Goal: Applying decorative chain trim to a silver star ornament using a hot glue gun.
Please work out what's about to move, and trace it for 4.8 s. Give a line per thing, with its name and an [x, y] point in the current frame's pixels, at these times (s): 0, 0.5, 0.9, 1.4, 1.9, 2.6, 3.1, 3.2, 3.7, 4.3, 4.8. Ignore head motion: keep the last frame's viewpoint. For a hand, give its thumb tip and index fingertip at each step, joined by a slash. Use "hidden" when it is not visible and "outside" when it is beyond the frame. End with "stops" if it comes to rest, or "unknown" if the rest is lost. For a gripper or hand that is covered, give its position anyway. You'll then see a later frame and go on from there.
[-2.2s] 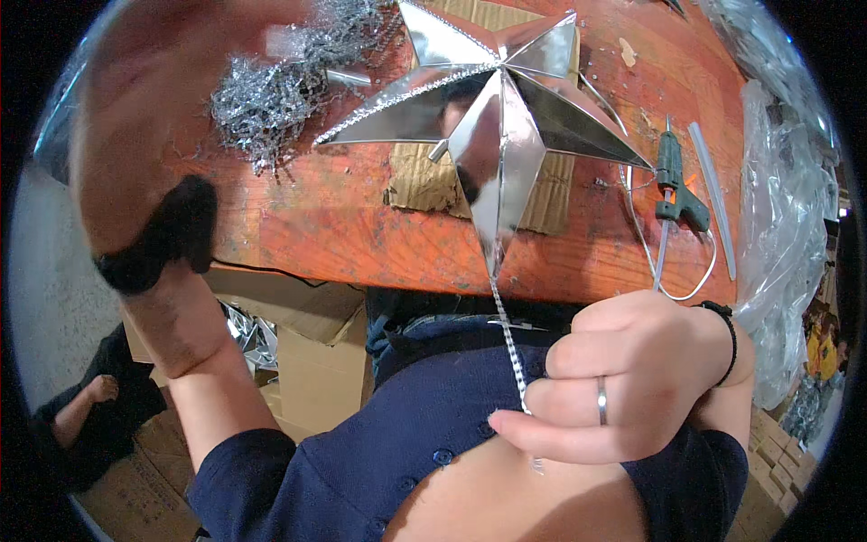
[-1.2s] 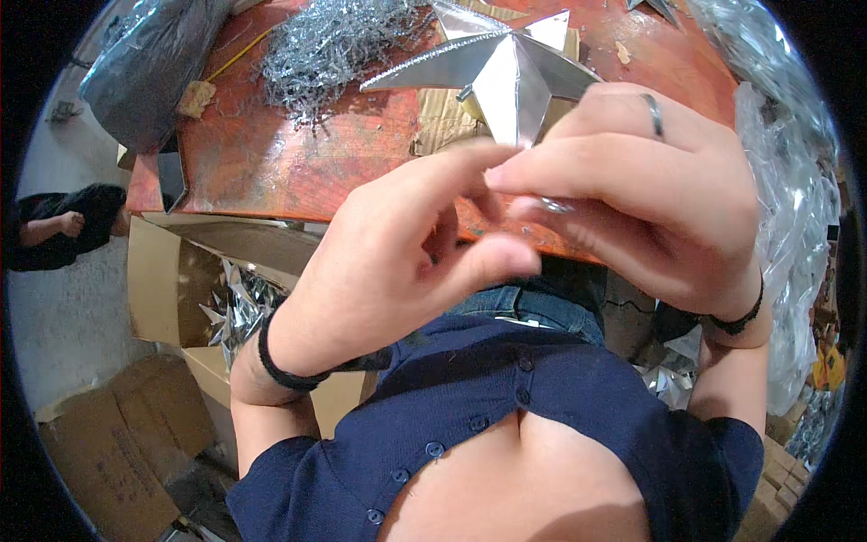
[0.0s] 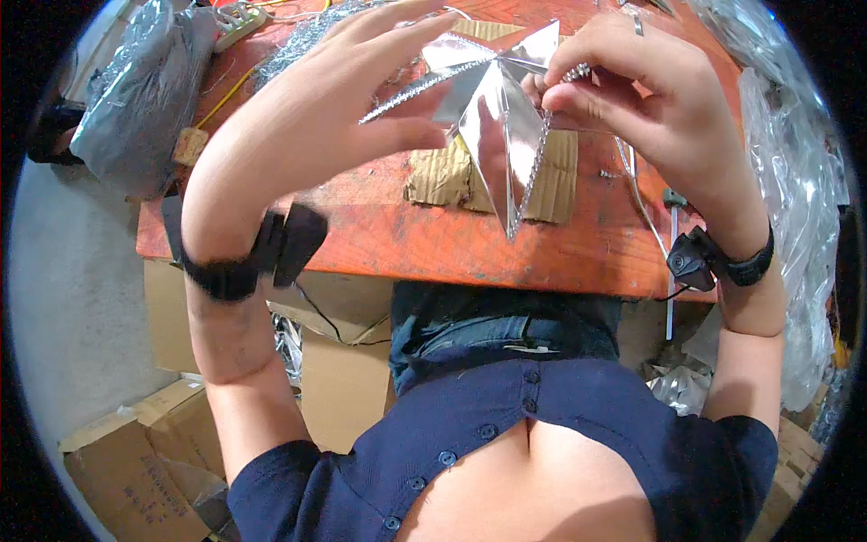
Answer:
silver rhinestone chain strip: [540, 146] [518, 130] [514, 144] [502, 139] [503, 147] [508, 147] [509, 147] [509, 147] [509, 153] stops
left hand: [427, 127]/[452, 34] [493, 138]/[489, 56] [488, 143]/[486, 57] [464, 150]/[478, 54] [483, 146]/[496, 57] [487, 135]/[503, 60] [490, 127]/[505, 61] [491, 124]/[507, 61] [491, 129]/[509, 71] [483, 114]/[496, 70] [165, 159]/[175, 137]
right hand: [560, 103]/[562, 81] [526, 99]/[525, 82] [523, 114]/[523, 92] [525, 102]/[515, 77] [531, 104]/[521, 88] [533, 101]/[522, 81] [541, 87]/[533, 70] [555, 91]/[544, 75] [543, 124]/[516, 102] unknown

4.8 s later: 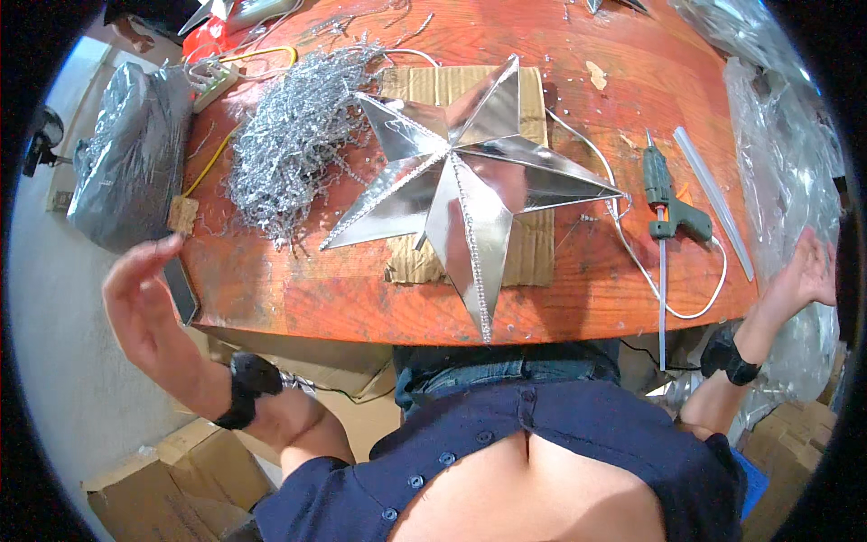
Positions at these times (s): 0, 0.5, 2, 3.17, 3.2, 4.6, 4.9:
left hand: [154, 278]/[158, 249] [291, 285]/[284, 286] [357, 282]/[354, 290] [384, 297]/[379, 297] [386, 297]/[380, 297] [387, 317]/[375, 312] [386, 317]/[375, 313]
right hand: [816, 238]/[825, 252] [834, 286]/[832, 289] [583, 71]/[577, 65] [540, 80]/[545, 72] [542, 79]/[546, 71] [527, 146]/[501, 137] [528, 147]/[508, 141]

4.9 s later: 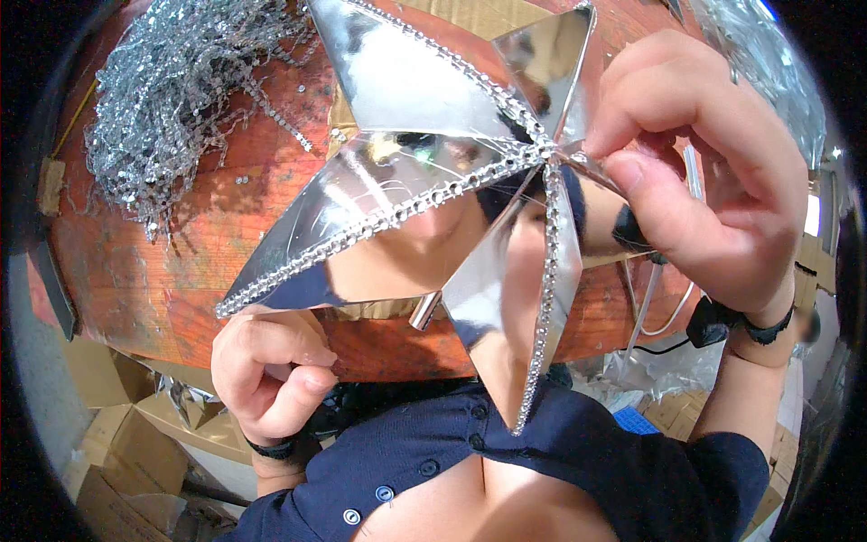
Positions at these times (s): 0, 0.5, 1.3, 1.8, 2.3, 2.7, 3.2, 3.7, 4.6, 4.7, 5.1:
left hand: [335, 370]/[311, 355] [332, 371]/[307, 355] [328, 373]/[310, 355] [330, 373]/[308, 356] [330, 375]/[308, 358] [331, 374]/[308, 357] [329, 378]/[307, 360] [333, 383]/[308, 361] [303, 368]/[290, 351] [300, 364]/[286, 347] [288, 377]/[269, 342]
right hand: [640, 164]/[619, 142] [616, 160]/[612, 134] [611, 187]/[606, 156] [613, 189]/[588, 168] [615, 172]/[602, 143] [610, 181]/[591, 159] [621, 157]/[619, 144] [619, 138]/[607, 144] [665, 81]/[661, 72] [652, 78]/[645, 63] [606, 71]/[601, 57]

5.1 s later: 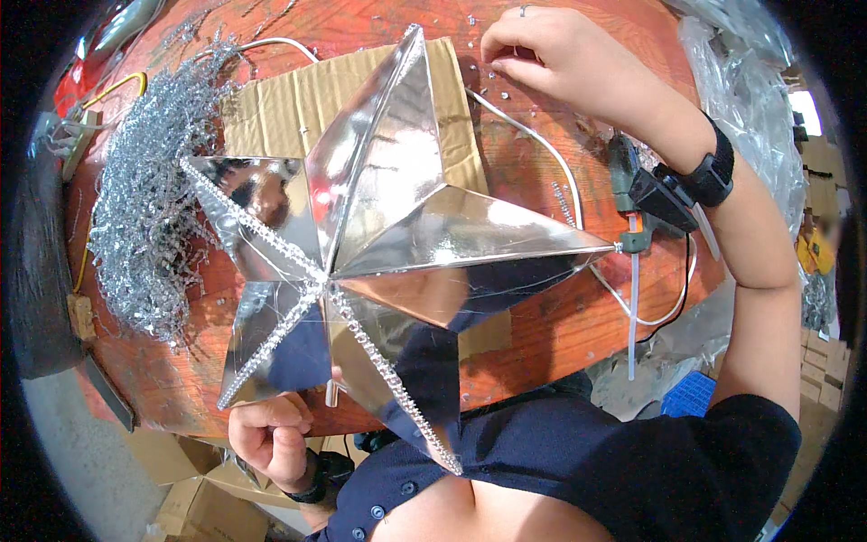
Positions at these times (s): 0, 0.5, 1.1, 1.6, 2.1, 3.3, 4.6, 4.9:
silver star ornament: [345, 268] [345, 268] [345, 268] [345, 268] [345, 268] [345, 268] [345, 268] [390, 209]
left hand: [286, 439]/[276, 413] [282, 440]/[276, 417] [306, 435]/[299, 424] [321, 448]/[307, 433] [324, 458]/[307, 437] [322, 462]/[304, 438] [316, 439]/[306, 428] [300, 501]/[300, 418]
right hand: [505, 68]/[496, 55] [488, 74]/[492, 62] [499, 161]/[478, 145] [447, 250]/[388, 242] [482, 252]/[408, 254] [465, 265]/[405, 259] [739, 63]/[610, 18] [600, 235]/[543, 146]

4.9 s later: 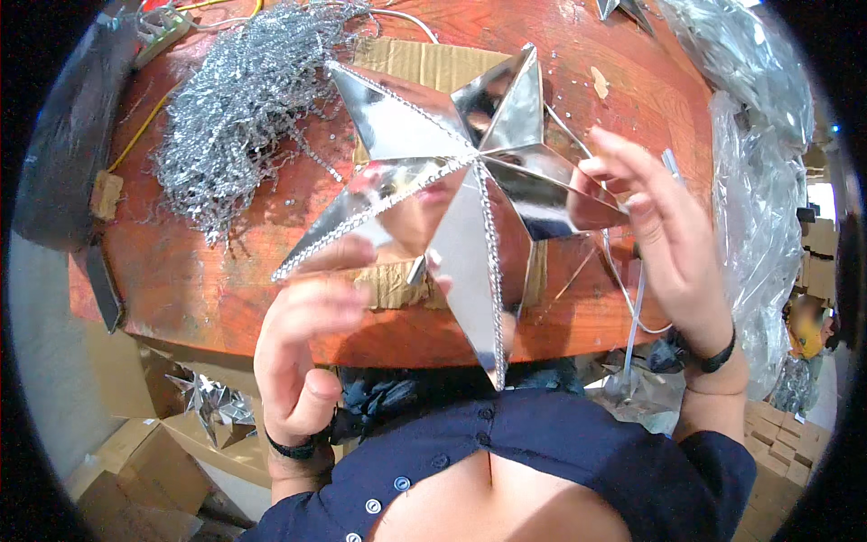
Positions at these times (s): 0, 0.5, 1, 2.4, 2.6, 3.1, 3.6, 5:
silver star ornament: [471, 169] [403, 147] [392, 149] [376, 160] [379, 162] [424, 148] stops
green hot glue gun: [652, 217] [652, 217] [641, 210] [719, 210] [717, 208] [792, 195] [592, 174] [584, 195]
left hand: [333, 393]/[356, 311] [354, 318]/[279, 238] [291, 239]/[289, 179] [366, 200]/[368, 163] [336, 202]/[306, 145] [103, 399]/[100, 395] [184, 290]/[175, 278] [202, 274]/[198, 275]
right hand: [632, 196]/[600, 142] [658, 264]/[691, 197] [655, 249]/[658, 209] [698, 235]/[721, 211] [698, 234]/[715, 210] [776, 200]/[760, 162] [656, 268]/[598, 137] [589, 211]/[602, 168]

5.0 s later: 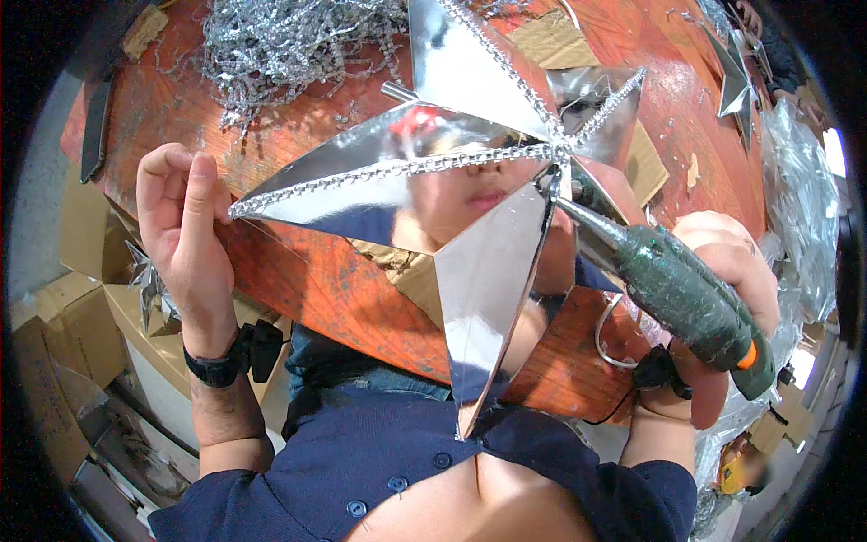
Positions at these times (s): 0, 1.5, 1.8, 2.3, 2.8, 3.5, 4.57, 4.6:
silver rhinestone chain strip: [518, 363] [518, 363] [518, 363] [453, 387] [465, 423] [470, 421] [442, 459] [445, 465]
green hot glue gun: [684, 295] [649, 429] [727, 391] [640, 422] [622, 414] [619, 422] [666, 314] [665, 317]
left hand: [198, 156]/[193, 155] [192, 152]/[193, 148] [236, 371]/[336, 274] [452, 421]/[452, 414] [439, 491]/[438, 478] [441, 493]/[438, 483] [407, 537]/[398, 525] outside/[400, 529]
right hand: [669, 306]/[689, 266] [638, 435]/[673, 379] [675, 506]/[733, 342] [608, 533]/[675, 371] [604, 521]/[650, 377] [617, 441]/[645, 398] [678, 349]/[689, 319] [676, 352]/[686, 321]

